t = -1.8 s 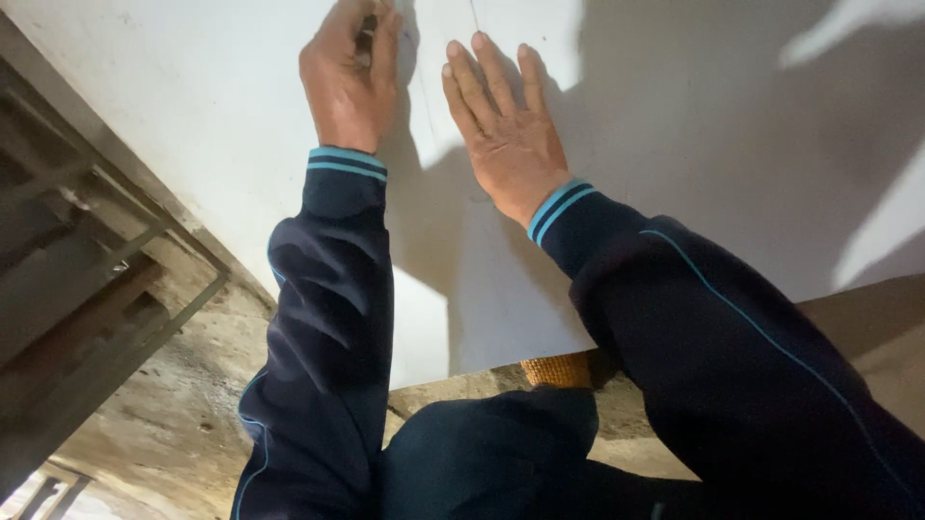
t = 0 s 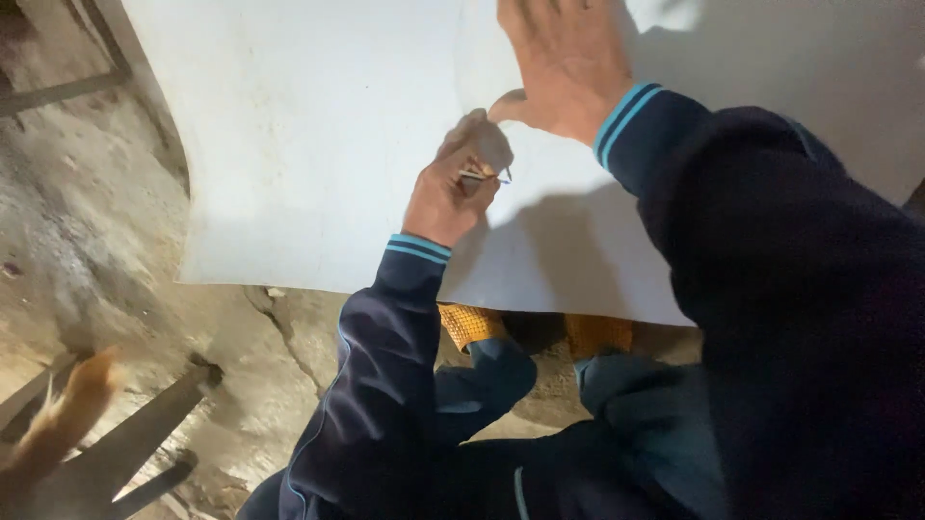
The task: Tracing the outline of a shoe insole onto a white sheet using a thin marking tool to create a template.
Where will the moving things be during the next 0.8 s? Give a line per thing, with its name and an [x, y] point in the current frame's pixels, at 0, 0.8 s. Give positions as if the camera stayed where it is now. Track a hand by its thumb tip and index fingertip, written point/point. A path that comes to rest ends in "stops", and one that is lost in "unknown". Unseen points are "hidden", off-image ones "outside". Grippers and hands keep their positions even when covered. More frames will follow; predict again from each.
thin white marking pen: [484, 176] [464, 111]
translucent white insole template: [488, 72] [509, 8]
left hand: [488, 178]/[485, 180] [496, 112]/[499, 122]
right hand: [496, 104]/outside [584, 2]/outside

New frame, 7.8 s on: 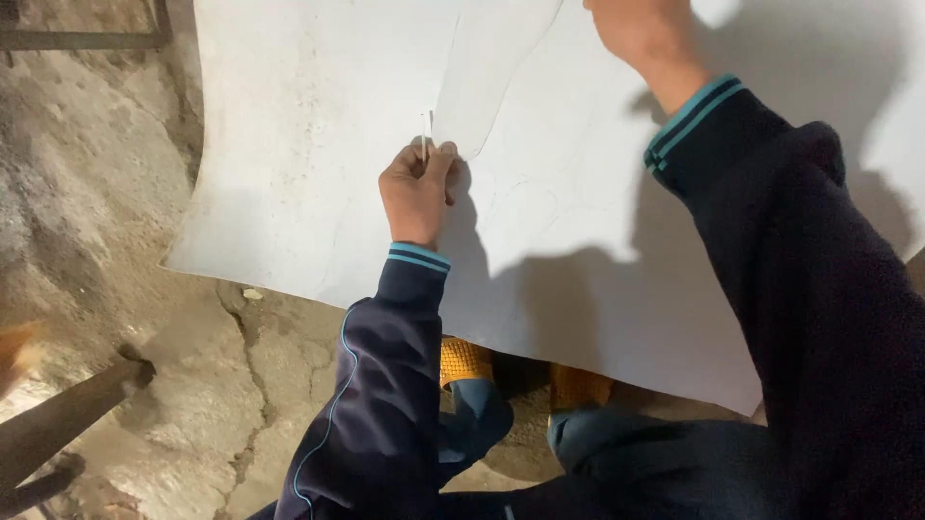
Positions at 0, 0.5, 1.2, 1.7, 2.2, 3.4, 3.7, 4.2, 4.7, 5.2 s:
thin white marking pen: [425, 149] [429, 148] [430, 144] [430, 147] [426, 147] [451, 140] [449, 138] [417, 36] [498, 30] [504, 36]
left hand: [446, 149]/[451, 162] [457, 146]/[460, 161] [452, 143]/[447, 170] [450, 143]/[452, 167] [448, 137]/[453, 163] [444, 161]/[453, 121] [443, 158]/[453, 120] [430, 44]/[449, 58] [516, 37]/[506, 42] [523, 43]/[500, 61]

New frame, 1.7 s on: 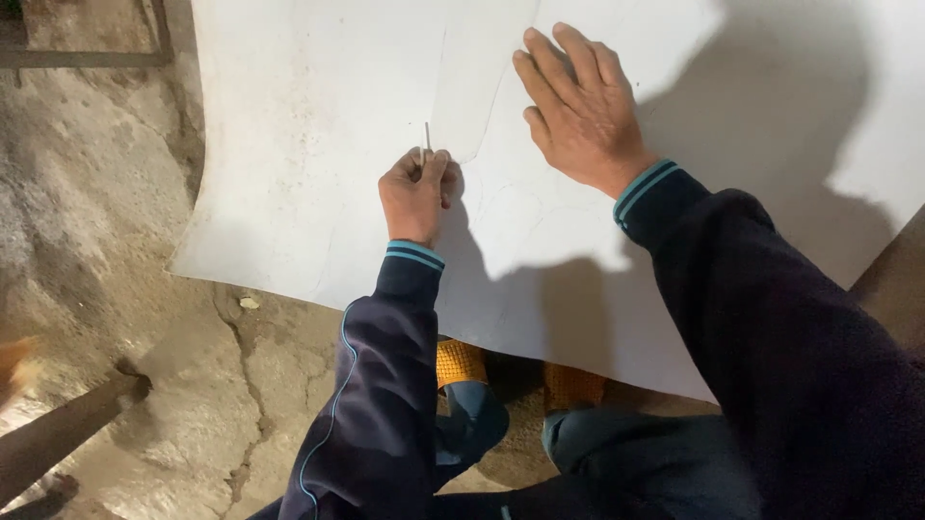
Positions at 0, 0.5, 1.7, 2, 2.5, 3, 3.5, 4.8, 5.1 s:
thin white marking pen: [423, 157] [419, 158] [443, 151] [441, 149] [408, 53] [483, 47] [489, 52] outside outside
left hand: [442, 154]/[445, 176] [440, 148]/[446, 172] [437, 172]/[445, 133] [435, 168]/[444, 132] [420, 59]/[438, 73] [500, 52]/[492, 58] [507, 58]/[487, 76] outside/[521, 12] outside
right hand: [527, 106]/[518, 54] [527, 122]/[482, 86] [470, 135]/[477, 87] [480, 139]/[476, 101] [483, 145]/[480, 106] [498, 164]/[481, 131] [491, 164]/[474, 135] [482, 127]/[471, 119] [494, 132]/[469, 99]

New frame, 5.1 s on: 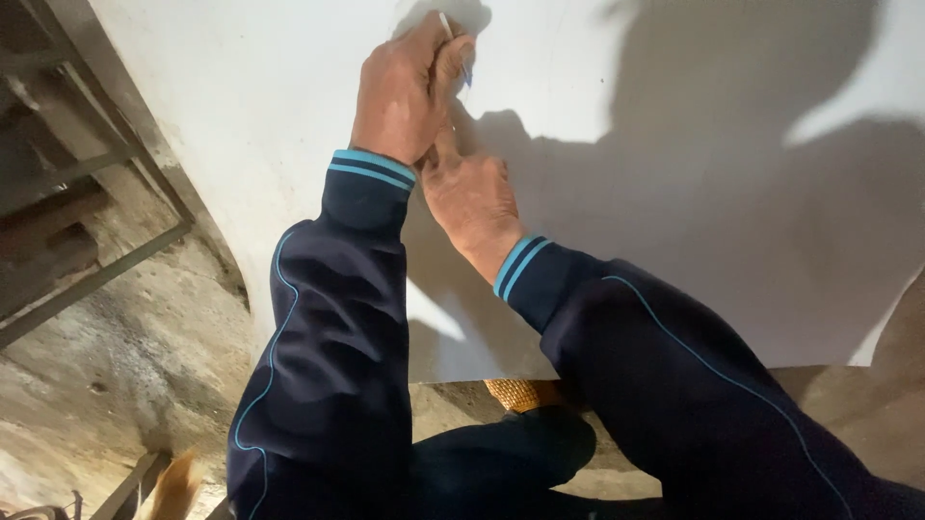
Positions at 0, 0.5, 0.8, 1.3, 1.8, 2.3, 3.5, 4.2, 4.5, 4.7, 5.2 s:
thin white marking pen: [451, 35] outside [438, 8] outside outside outside [356, 61] [370, 139] [383, 168] [390, 190] [402, 232]
left hand: [465, 39]/[450, 62] outside/[438, 34] [452, 11]/[448, 39] outside/[429, 19] outside/[425, 1] outside [369, 50]/[378, 52] [382, 132]/[384, 123] [395, 161]/[395, 150] [399, 181]/[400, 170] [405, 220]/[410, 212]
right hand: [476, 176]/[441, 155] [479, 166]/[441, 130] [474, 161]/[426, 114] [482, 156]/[416, 86] [487, 156]/[419, 85] [497, 156]/[423, 84] [496, 151]/[421, 81] [477, 145]/[420, 75] [475, 148]/[419, 78] [472, 157]/[420, 78] [466, 173]/[416, 82]

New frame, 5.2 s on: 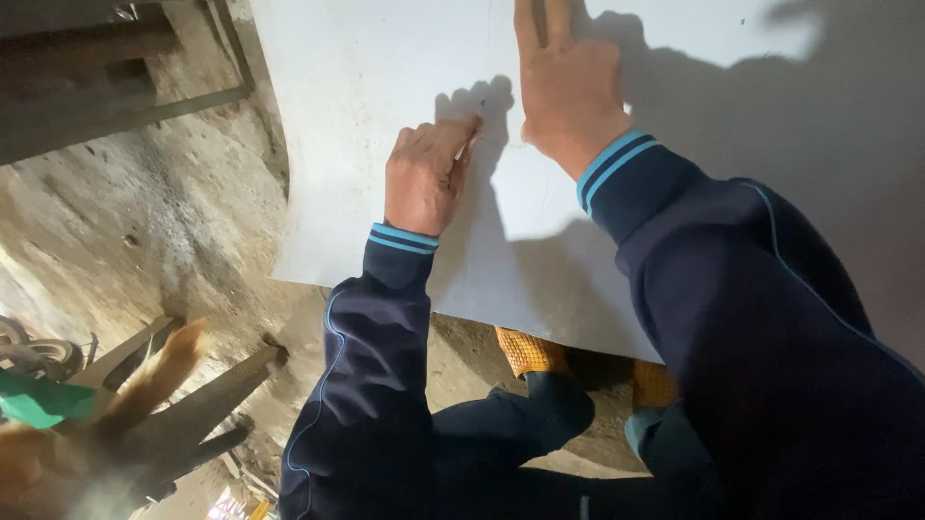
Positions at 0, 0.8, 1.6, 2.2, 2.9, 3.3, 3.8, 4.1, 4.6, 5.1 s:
thin white marking pen: [462, 147] [482, 188] [503, 196] [453, 154] [444, 116] [437, 129] [444, 61] outside outside outside
left hand: [470, 135]/[477, 128] [475, 174]/[490, 170] [527, 174]/[525, 167] [470, 153]/[473, 146] [463, 118]/[468, 122] [457, 129]/[463, 133] [462, 63]/[463, 72] outside/[466, 16] outside outside
right hand: [545, 105]/outside [532, 115]/outside [558, 97]/[528, 5] [526, 112]/[528, 2] [550, 103]/outside [537, 112]/outside [549, 95]/outside [556, 79]/outside [575, 80]/outside [586, 95]/outside

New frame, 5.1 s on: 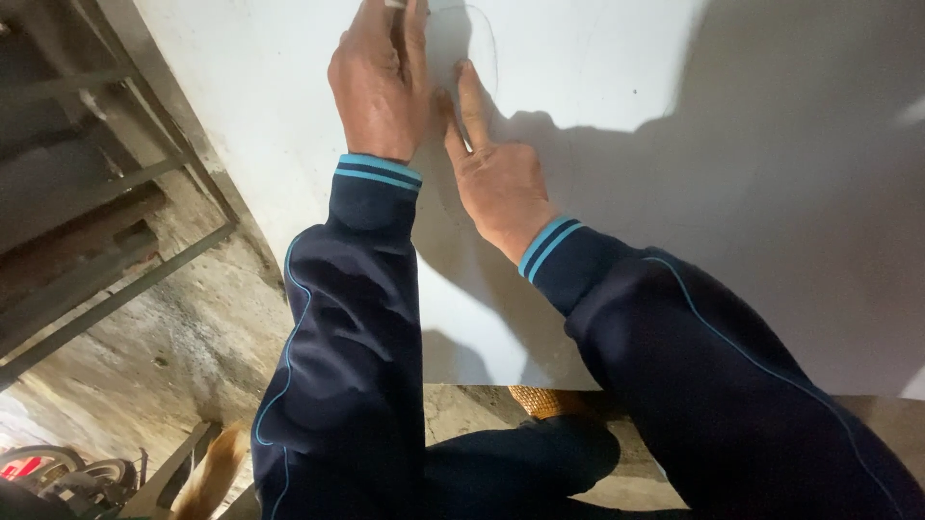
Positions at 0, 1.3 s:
thin white marking pen: [399, 4] [459, 139]
left hand: [415, 9]/[415, 28] [472, 126]/[481, 114]
right hand: [523, 165]/[448, 100] [500, 184]/[482, 200]

